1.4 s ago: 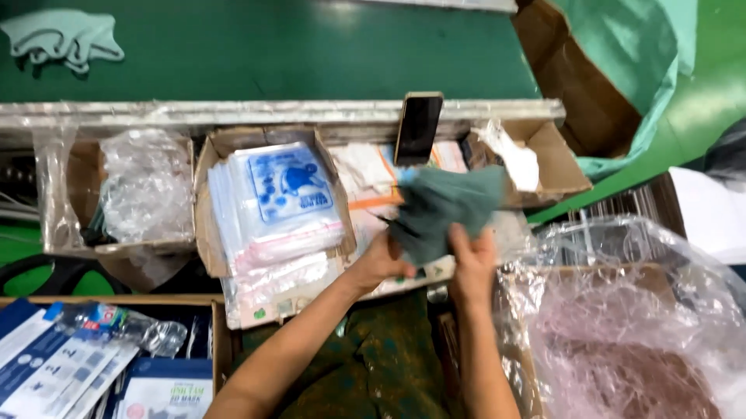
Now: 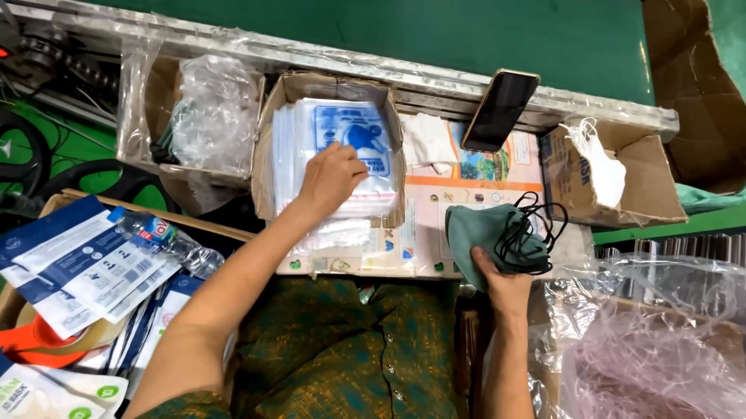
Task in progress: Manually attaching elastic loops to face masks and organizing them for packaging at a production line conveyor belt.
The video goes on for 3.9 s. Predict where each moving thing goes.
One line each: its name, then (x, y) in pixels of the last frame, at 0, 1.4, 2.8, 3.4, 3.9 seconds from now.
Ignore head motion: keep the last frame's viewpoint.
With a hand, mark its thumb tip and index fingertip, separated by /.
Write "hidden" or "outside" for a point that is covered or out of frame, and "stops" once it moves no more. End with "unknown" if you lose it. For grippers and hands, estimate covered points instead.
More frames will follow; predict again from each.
stack of green face masks: (495, 241) (486, 239) (467, 296) (470, 276) (475, 288)
clear printed plastic bag: (347, 157) (476, 235) (478, 285) (477, 264) (483, 277)
left hand: (366, 175)/(363, 173) (471, 270)/(489, 215) (477, 270)/(507, 224) (472, 253)/(480, 198) (484, 265)/(496, 215)
right hand: (476, 254)/(488, 245) (503, 260)/(510, 236) (511, 244)/(521, 232) outside/(697, 408) (527, 293)/(532, 263)

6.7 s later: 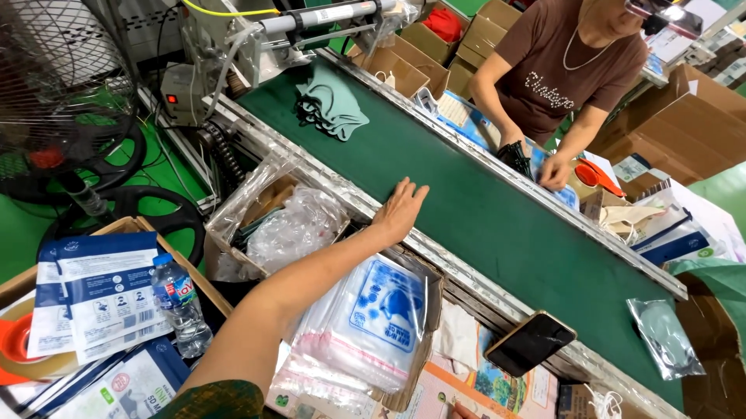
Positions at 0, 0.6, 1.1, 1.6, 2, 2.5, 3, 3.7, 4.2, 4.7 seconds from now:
stack of green face masks: (330, 105) (330, 105) (376, 136) (490, 368) outside outside outside outside outside outside
left hand: (405, 207)/(423, 186) (417, 205)/(424, 171) (379, 157)/(379, 135) (454, 350)/(476, 346) (453, 413)/(474, 396) outside/(457, 413) outside outside/(476, 387) outside (389, 327)/(388, 327)

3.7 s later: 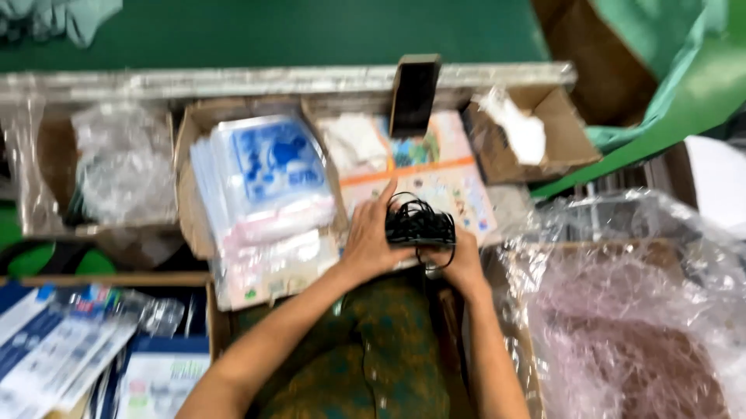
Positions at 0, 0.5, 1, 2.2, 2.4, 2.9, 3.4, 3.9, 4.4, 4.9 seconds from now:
stack of green face masks: (418, 226) (421, 250) (428, 220) (448, 231) (426, 223) (401, 247) (415, 276) (413, 248) (428, 255) (419, 265)
clear printed plastic bag: (277, 172) (277, 172) (284, 172) (426, 228) (421, 227) (405, 236) (415, 263) (413, 239) (428, 247) (417, 258)
left hand: (416, 249)/(392, 174) (414, 259)/(434, 209) (306, 187)/(306, 188) (413, 243)/(418, 164) (416, 253)/(421, 206) (411, 242)/(423, 216) (419, 247)/(430, 194) (398, 228)/(395, 179) (416, 230)/(419, 187) (383, 219)/(404, 204)
right hand: (418, 246)/(425, 222) (412, 244)/(426, 192) (415, 238)/(427, 217) (450, 253)/(469, 228) (436, 247)/(445, 229) (427, 244)/(432, 228) (435, 206)/(436, 191) (664, 321)/(656, 317) (512, 254)/(527, 209) (477, 237)/(465, 215)

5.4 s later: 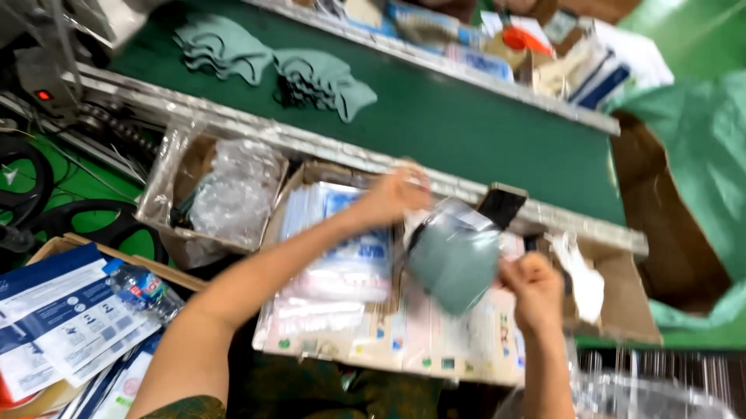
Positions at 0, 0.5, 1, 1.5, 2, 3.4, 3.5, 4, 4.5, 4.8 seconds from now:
stack of green face masks: (452, 262) (601, 178) (601, 178) (601, 178) (601, 178) hidden hidden hidden hidden hidden
stack of green face masks: (323, 84) (327, 80) (483, 287) (466, 325) (468, 327) hidden hidden hidden (495, 317) (495, 317)
single green face mask: hidden hidden hidden hidden hidden (507, 351) (506, 352) (497, 356) (464, 340) (465, 332)
clear printed plastic bag: (455, 253) (587, 169) (587, 169) (587, 169) (587, 169) hidden hidden hidden hidden hidden
left hand: (426, 204)/(426, 183) (334, 95)/(330, 77) (457, 277)/(462, 267) (446, 349)/(446, 324) (453, 340)/(446, 317) (408, 257)/(412, 275) (408, 260)/(411, 276) (402, 263)/(407, 280) (452, 349)/(440, 310) (449, 321)/(431, 290)
right hand: (497, 270)/(521, 284) (527, 268)/(538, 249) (491, 280)/(502, 242) (471, 328)/(487, 307) (466, 307)/(471, 304) outside outside outside (478, 358)/(471, 349) (497, 339)/(521, 321)

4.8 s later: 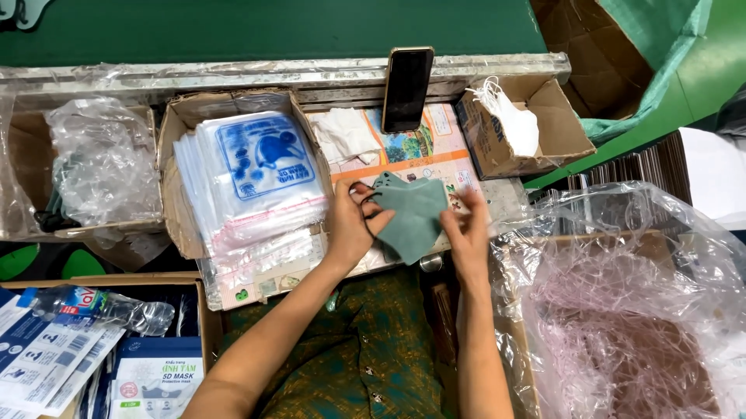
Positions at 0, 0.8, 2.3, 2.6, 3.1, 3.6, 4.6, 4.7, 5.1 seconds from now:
stack of green face masks: (390, 186) (397, 212) (436, 197) (418, 188) (414, 231) (411, 254) (403, 195) (407, 189) (435, 216)
clear printed plastic bag: (263, 170) (263, 170) (263, 170) (263, 170) (263, 170) (263, 170) (341, 156) (349, 159) (423, 217)
left hand: (392, 212)/(365, 190) (387, 240)/(381, 215) (411, 233)/(409, 196) (415, 216)/(405, 190) (388, 245)/(404, 183) (395, 251)/(432, 203) (341, 175)/(341, 177) (351, 182)/(355, 177) (429, 240)/(444, 204)
right hand: (441, 211)/(460, 186) (406, 208)/(429, 195) (445, 194)/(470, 171) (433, 196)/(460, 176) (419, 235)/(427, 197) (417, 227)/(413, 189) (390, 204)/(406, 186) (394, 199)/(407, 188) (453, 217)/(459, 209)

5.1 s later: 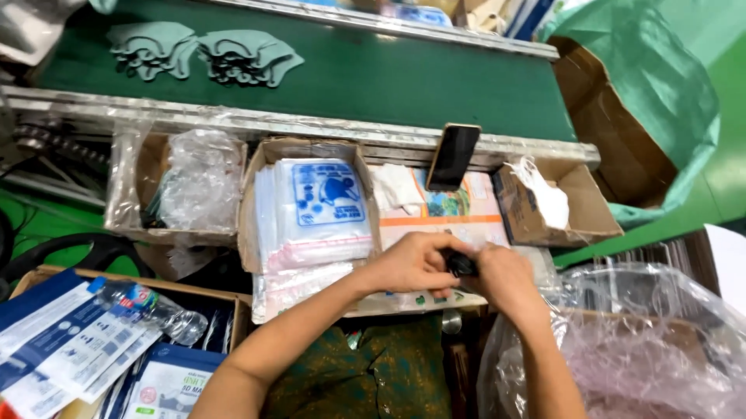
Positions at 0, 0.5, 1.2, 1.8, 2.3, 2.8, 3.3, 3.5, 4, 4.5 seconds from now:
stack of green face masks: (462, 263) (445, 277) (443, 306) (446, 291) (447, 301) (455, 199) (516, 110) stops
stack of green face masks: (249, 57) (249, 57) (249, 57) (249, 57) (249, 57) (249, 57) (344, 69) (436, 106) (464, 233) (456, 269)
clear printed plastic bag: (449, 265) (450, 271) (447, 292) (448, 278) (447, 288) (455, 187) (516, 109) stops
left hand: (454, 283)/(470, 254) (450, 286)/(461, 263) (456, 280)/(471, 238) (452, 262)/(460, 226) (431, 241)/(453, 226) (423, 140)/(417, 126) (348, 91)/(347, 86) (410, 134)/(412, 119) (435, 298)/(438, 260) (432, 299)/(434, 258)
right hand: (475, 271)/(482, 264) (447, 295)/(456, 272) (478, 241)/(480, 229) (610, 398)/(613, 384) (508, 282)/(498, 260) (495, 193)/(519, 209) (494, 198)/(502, 181) (461, 197)/(502, 157) (479, 251)/(483, 237) (446, 301)/(484, 249)

